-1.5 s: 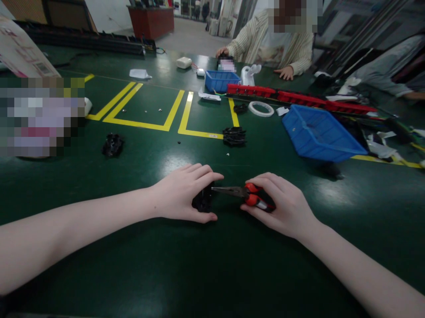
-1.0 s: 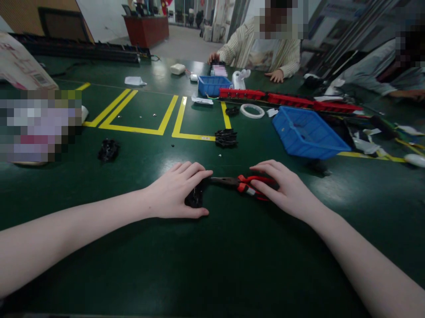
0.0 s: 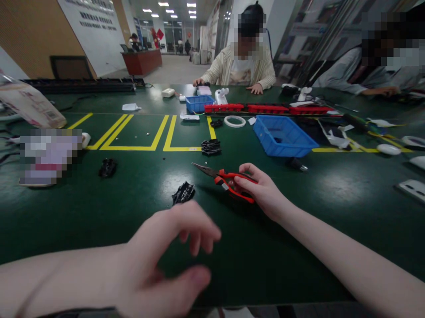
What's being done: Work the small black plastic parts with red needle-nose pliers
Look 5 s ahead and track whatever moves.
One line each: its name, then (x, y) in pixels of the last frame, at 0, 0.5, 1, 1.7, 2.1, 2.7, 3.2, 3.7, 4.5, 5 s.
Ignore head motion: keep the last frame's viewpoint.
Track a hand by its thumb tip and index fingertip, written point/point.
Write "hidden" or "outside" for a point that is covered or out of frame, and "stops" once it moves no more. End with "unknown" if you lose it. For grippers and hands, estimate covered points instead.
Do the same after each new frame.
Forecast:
red needle-nose pliers: (223, 179) (217, 189) (214, 194) (215, 192) (213, 198) (213, 195) (219, 197) (222, 196) (223, 182) (213, 172)
right hand: (233, 176)/(240, 173) (239, 186)/(236, 184) (237, 189)/(230, 187) (230, 204)/(227, 184) (217, 230)/(224, 194) (233, 216)/(225, 180) (231, 206)/(229, 177) (228, 204)/(230, 183) (230, 188)/(227, 169) (216, 172)/(210, 164)

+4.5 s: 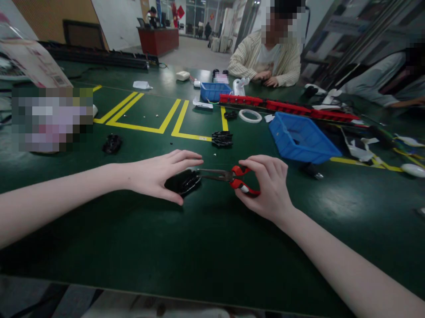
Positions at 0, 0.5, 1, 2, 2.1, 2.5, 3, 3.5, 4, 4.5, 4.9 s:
red needle-nose pliers: (234, 178) (223, 165) (223, 171) (224, 172) (222, 171) (224, 171) (222, 172) (219, 173) (220, 173) (220, 173) (224, 172)
small black plastic part: (185, 183) (189, 181) (186, 181) (193, 173) (193, 172) (192, 165) (196, 171) (195, 177) stops
left hand: (184, 202)/(206, 165) (188, 203)/(201, 172) (191, 197)/(201, 171) (196, 187)/(201, 163) (194, 184)/(204, 155) (193, 176)/(201, 155) (200, 179)/(201, 165) (202, 185)/(205, 169) (202, 186)/(198, 171) (203, 186)/(193, 174) (199, 185)/(198, 171)
right hand: (240, 185)/(241, 164) (225, 166)/(221, 156) (225, 170)/(221, 162) (228, 171)/(224, 166) (228, 170)/(224, 166) (227, 170)/(224, 165) (227, 171)/(221, 165) (225, 171)/(217, 164) (225, 171)/(220, 169) (226, 170)/(222, 168) (230, 169)/(225, 166)

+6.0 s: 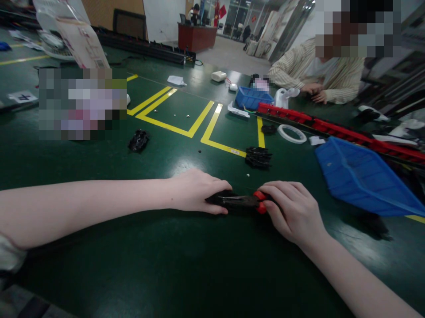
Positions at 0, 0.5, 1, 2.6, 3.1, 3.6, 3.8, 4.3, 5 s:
red needle-nose pliers: (256, 202) (257, 203) (255, 204) (251, 207) stops
left hand: (225, 213)/(228, 192) (228, 218)/(217, 196) (228, 217)/(218, 196) (230, 236)/(229, 209) unknown
right hand: (264, 197)/(259, 192) (268, 194)/(258, 193) (264, 196)/(256, 196) (260, 197)/(254, 200) (260, 197)/(255, 200) (258, 198)/(255, 200) (258, 198)/(253, 199) stops

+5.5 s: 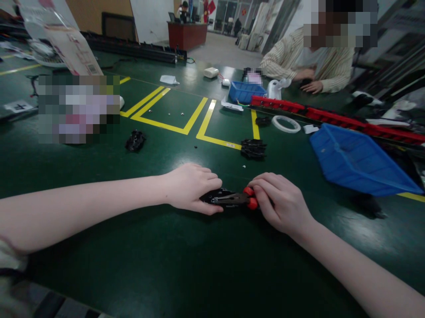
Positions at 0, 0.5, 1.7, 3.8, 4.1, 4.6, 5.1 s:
red needle-nose pliers: (247, 198) (247, 198) (251, 201) (262, 190) (248, 199) (244, 202) (248, 204)
small black plastic part: (216, 197) (216, 197) (219, 198) (223, 213) (208, 201) (207, 205) (206, 205)
left hand: (220, 209)/(211, 193) (220, 210)/(212, 194) (221, 211)/(214, 194) (225, 212)/(236, 161) (213, 224)/(217, 191) (212, 218)/(214, 200) (211, 219)/(214, 201)
right hand: (256, 187)/(249, 191) (257, 186)/(250, 191) (263, 189)/(257, 194) (271, 182)/(258, 184) (258, 190)/(250, 189) (251, 194)/(245, 193) (254, 195)/(247, 194)

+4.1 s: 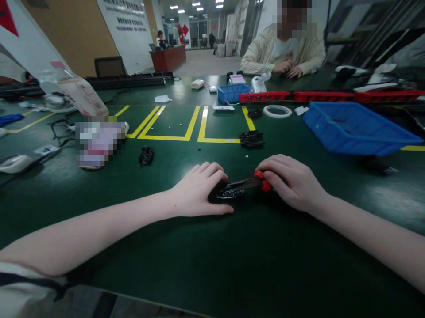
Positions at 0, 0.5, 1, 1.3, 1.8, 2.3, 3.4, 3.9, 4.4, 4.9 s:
red needle-nose pliers: (258, 182) (256, 186) (260, 187) (259, 189) (258, 188) (263, 182) (268, 176) (263, 175) (263, 176) (264, 179)
small black plastic part: (222, 192) (222, 196) (222, 196) (222, 196) (222, 196) (232, 189) (240, 182) (239, 184) stops
left hand: (232, 211)/(228, 182) (230, 206)/(228, 190) (229, 207)/(228, 192) (230, 208)/(228, 191) (229, 207)/(229, 192) (236, 198)/(233, 182) (249, 192)/(232, 182) (247, 191)/(232, 184) stops
right hand: (264, 171)/(258, 173) (260, 176)/(255, 178) (263, 177)/(256, 179) (262, 177)/(256, 180) (263, 175)/(257, 179) (269, 169)/(262, 174) (276, 163)/(269, 171) (272, 161)/(267, 171) (271, 163)/(265, 171) (270, 166)/(267, 175)

